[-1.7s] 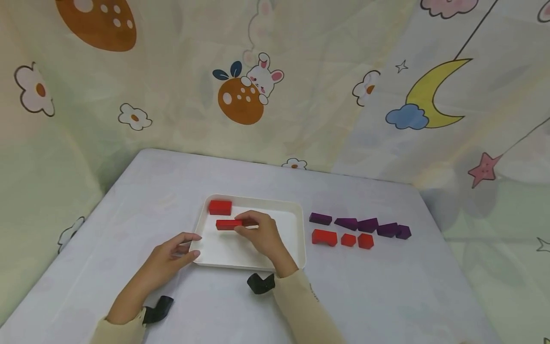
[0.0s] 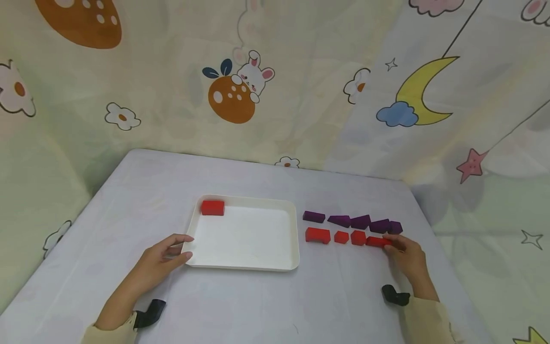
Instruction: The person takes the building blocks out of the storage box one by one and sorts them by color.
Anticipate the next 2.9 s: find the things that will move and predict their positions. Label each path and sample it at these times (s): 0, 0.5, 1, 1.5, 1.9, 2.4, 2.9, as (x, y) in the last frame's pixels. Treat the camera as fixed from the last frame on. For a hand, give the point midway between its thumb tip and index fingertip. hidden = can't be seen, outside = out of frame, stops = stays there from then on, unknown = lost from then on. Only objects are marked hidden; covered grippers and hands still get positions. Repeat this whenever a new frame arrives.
thick red rectangular block: (212, 207) (212, 207) (212, 207) (212, 207) (213, 208) (223, 212) (295, 219)
right hand: (390, 243) (362, 221) (263, 209) (224, 211) (221, 212) (232, 210) (304, 217)

